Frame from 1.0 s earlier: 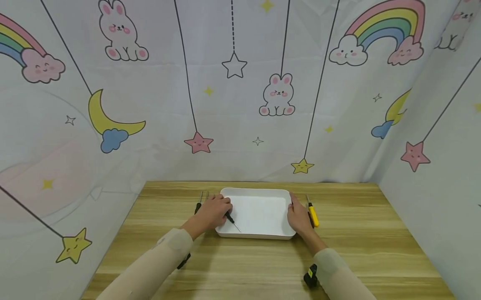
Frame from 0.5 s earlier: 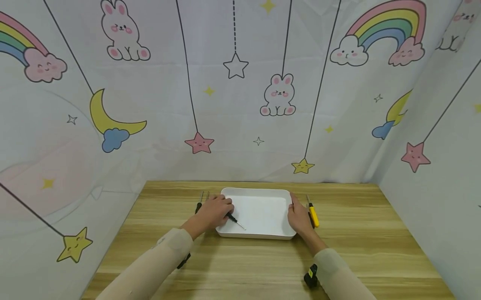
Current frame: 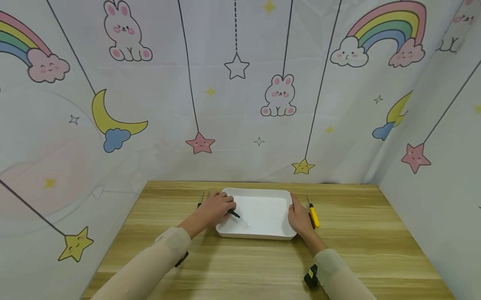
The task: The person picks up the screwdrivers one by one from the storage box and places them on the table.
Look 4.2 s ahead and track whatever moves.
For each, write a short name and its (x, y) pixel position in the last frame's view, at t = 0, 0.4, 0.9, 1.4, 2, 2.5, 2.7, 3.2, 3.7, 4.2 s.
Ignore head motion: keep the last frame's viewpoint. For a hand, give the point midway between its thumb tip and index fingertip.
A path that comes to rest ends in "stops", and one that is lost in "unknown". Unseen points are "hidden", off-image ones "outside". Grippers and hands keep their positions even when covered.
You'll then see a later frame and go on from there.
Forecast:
small black-handled screwdriver: (235, 214) (235, 210) (236, 206) (233, 202) (229, 196) (227, 193) (226, 192) (223, 190) (221, 190) (218, 189)
left hand: (228, 211) (228, 209) (228, 208) (225, 205) (224, 201) (221, 198) (220, 197) (217, 196) (215, 196) (213, 195)

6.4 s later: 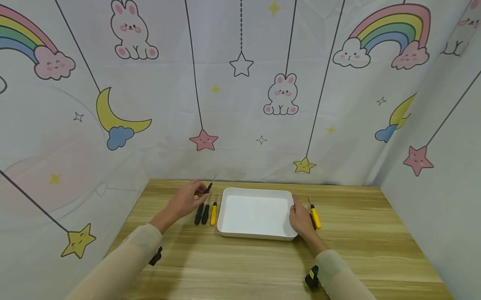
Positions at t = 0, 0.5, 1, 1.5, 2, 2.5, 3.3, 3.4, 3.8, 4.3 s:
small black-handled screwdriver: (208, 188) (205, 187) (198, 189) (194, 191) (192, 193) (192, 195) (191, 200) stops
left hand: (205, 194) (201, 193) (195, 194) (191, 196) (189, 198) (188, 200) (187, 205) stops

